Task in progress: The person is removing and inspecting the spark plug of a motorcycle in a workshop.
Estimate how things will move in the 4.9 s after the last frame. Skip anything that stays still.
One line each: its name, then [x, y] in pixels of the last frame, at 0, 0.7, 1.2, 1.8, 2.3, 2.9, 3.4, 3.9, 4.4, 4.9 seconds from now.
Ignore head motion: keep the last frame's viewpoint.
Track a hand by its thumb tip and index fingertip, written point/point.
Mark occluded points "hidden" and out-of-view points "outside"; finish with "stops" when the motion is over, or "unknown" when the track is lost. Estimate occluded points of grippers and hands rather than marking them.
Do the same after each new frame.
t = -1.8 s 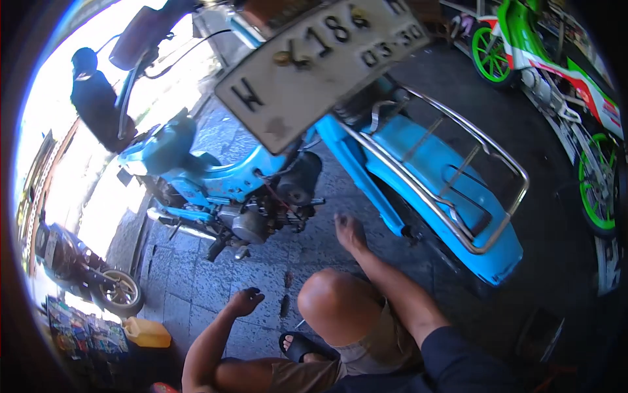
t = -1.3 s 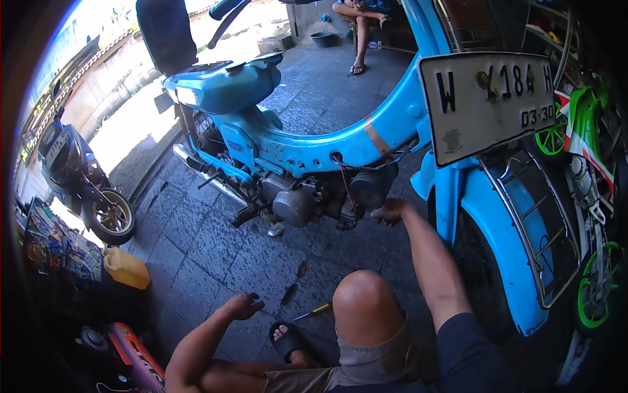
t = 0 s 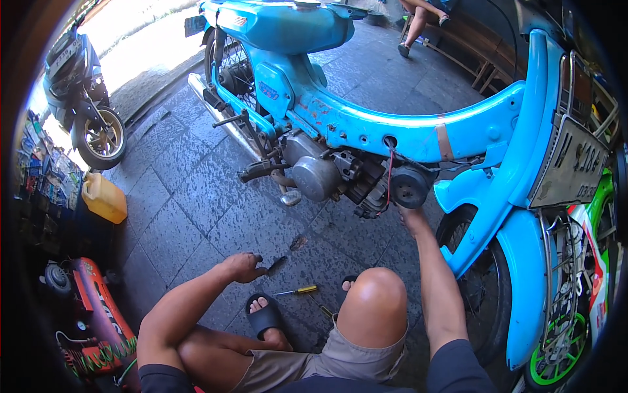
spark plug: hidden hidden hidden hidden hidden [395, 224] [301, 290] [267, 369] [265, 371] [256, 358]
dark spark plug socket: hidden [394, 219] [392, 216] [389, 212] [390, 206] [403, 241] [333, 288] [294, 368] [289, 371] [274, 352]
right hand: [397, 200]/[393, 207] [395, 200]/[391, 205] [392, 199]/[395, 196] [391, 199]/[387, 199] [391, 192]/[390, 193] [408, 241]/[402, 240] [355, 294]/[330, 271] [297, 382]/[283, 351] [286, 379]/[271, 356] [277, 366]/[258, 346]

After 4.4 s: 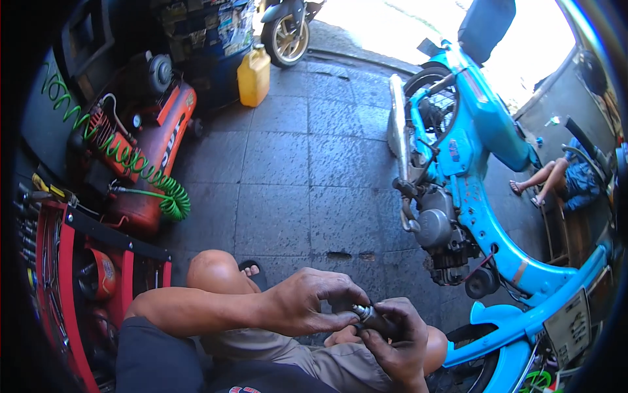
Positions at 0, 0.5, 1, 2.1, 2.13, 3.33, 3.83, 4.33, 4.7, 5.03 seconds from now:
spark plug: [360, 311] [332, 300] [326, 292] [328, 315] [328, 315] [327, 322] [325, 325] stops
dark spark plug socket: [380, 323] [351, 306] [348, 297] [345, 318] [345, 318] [338, 325] [341, 328] [346, 328] [342, 330] [337, 331]
left hand: [351, 320]/[367, 301] [328, 307]/[333, 292] [325, 299]/[328, 283] [329, 320]/[320, 314] [328, 320]/[319, 314] [329, 321]/[317, 322] [328, 331]/[322, 321] [328, 330]/[318, 322] [332, 334]/[316, 325] [331, 336]/[330, 322]
right hand: [365, 329]/[379, 303] [336, 318]/[346, 292] [336, 305]/[343, 283] [340, 326]/[329, 317] [338, 326]/[330, 314] [329, 333]/[336, 314] [335, 338]/[331, 338] [335, 332]/[329, 322] [331, 340]/[334, 320] [330, 340]/[336, 319]

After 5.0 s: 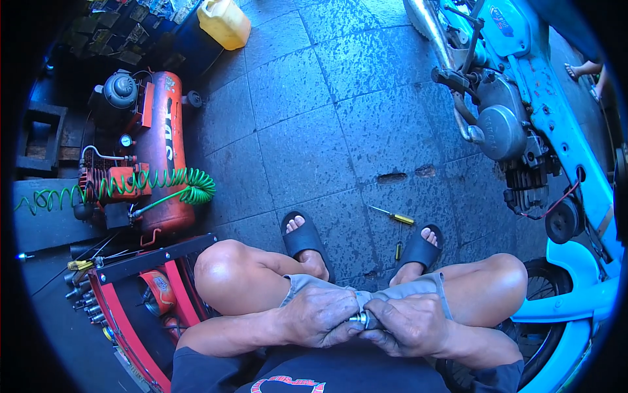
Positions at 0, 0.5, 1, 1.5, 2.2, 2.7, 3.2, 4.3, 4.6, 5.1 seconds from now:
dark spark plug socket: [373, 320] [376, 325] [383, 318] [368, 311] [381, 316] [369, 313] [377, 322] [378, 306] hidden hidden
left hand: [363, 330]/[364, 308] [360, 335]/[361, 312] [360, 322]/[355, 308] [360, 317]/[355, 302] [359, 315]/[349, 306] [358, 322]/[348, 309] [356, 331]/[349, 312] [365, 291]/[360, 286] [373, 277]/[375, 269] [356, 284]/[365, 287]
right hand: [364, 331]/[372, 305] [368, 344]/[362, 336] [369, 323]/[371, 307] [370, 316]/[375, 293] [368, 321]/[373, 309] [368, 319]/[373, 296] [368, 335]/[354, 322] [369, 317]/[367, 301] [379, 302]/[380, 288] [394, 306]/[387, 291]

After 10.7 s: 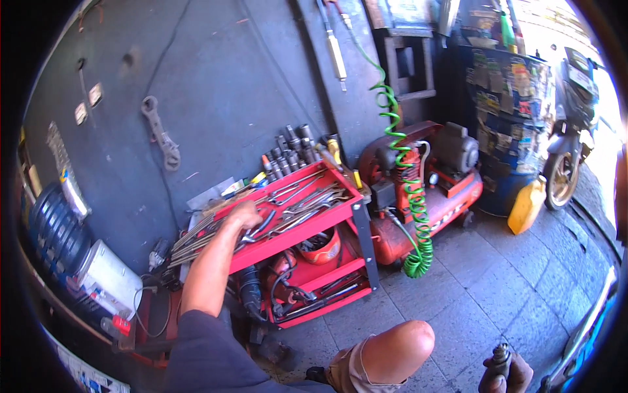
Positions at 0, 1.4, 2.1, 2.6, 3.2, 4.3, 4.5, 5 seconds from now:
spark plug: [501, 350] outside [494, 385] [493, 390] [489, 391] stops
dark spark plug socket: [500, 366] outside outside outside outside outside stops
metal pliers: [257, 227] [475, 367] [459, 391] outside outside outside stops
left hand: [260, 217]/[253, 214] outside/[475, 386] outside outside stops
right hand: [498, 373]/[488, 357] [484, 392]/outside outside/[500, 386] outside/[500, 390] outside/[492, 392] outside/[502, 391] stops

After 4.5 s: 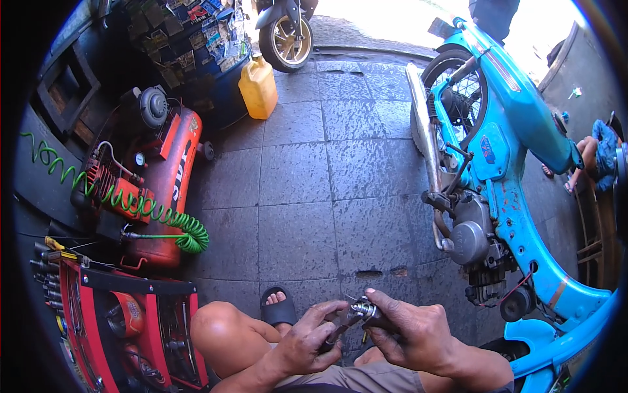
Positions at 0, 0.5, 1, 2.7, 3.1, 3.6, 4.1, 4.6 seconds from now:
spark plug: [360, 309] [364, 309] [363, 309] [358, 308] [381, 324] [385, 326] stops
dark spark plug socket: [379, 317] [385, 320] [386, 320] [373, 320] [399, 333] stops
metal pliers: [339, 328] [342, 329] [342, 329] [322, 331] [351, 337] [357, 340] stops
left hand: [341, 343]/[335, 331] [341, 341]/[334, 330] [339, 343]/[335, 331] [329, 341]/[339, 314] [347, 354]/[348, 339] [352, 357]/[347, 347] [353, 359]/[351, 347] [357, 354]/[353, 343]
right hand: [372, 330]/[373, 294] [374, 333]/[371, 298] [373, 331]/[371, 298] [370, 327]/[368, 299] [387, 345]/[391, 314] [389, 345]/[394, 315] [392, 341]/[396, 313] [391, 341]/[397, 311]

